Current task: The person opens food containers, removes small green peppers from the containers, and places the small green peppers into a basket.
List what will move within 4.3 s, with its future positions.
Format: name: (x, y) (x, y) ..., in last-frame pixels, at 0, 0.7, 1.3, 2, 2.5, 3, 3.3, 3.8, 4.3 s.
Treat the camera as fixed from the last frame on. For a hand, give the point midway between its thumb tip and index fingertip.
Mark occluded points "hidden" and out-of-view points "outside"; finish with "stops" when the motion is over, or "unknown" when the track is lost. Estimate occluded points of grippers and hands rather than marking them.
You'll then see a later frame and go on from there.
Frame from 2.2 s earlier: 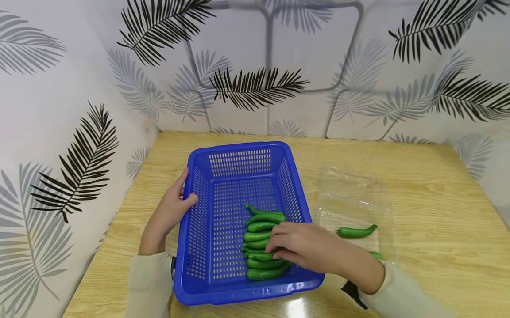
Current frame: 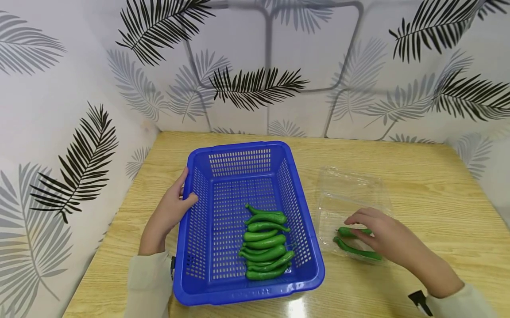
short plump green pepper: (353, 232) (353, 234) (356, 221) (311, 212) (269, 225) (261, 236) (260, 239) (264, 242) (266, 241)
right hand: (342, 225) (349, 229) (350, 220) (312, 211) (275, 219) (268, 228) (266, 232) (267, 234) (272, 220)

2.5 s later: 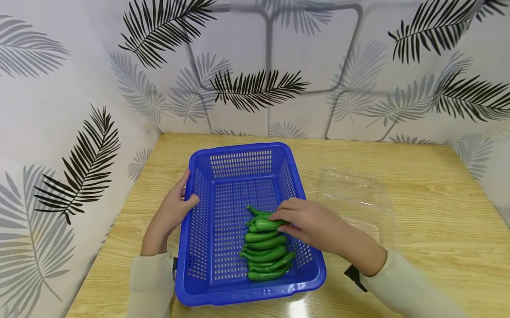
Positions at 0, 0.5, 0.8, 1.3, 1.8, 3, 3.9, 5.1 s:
short plump green pepper: (270, 225) (263, 236) (262, 240) (265, 243) stops
long slender green pepper: (363, 252) (363, 252) (363, 252) (363, 252) hidden (357, 252) (360, 237) hidden
right hand: (276, 219) (269, 229) (267, 233) (268, 235) (273, 221) (352, 244) (355, 233) unknown

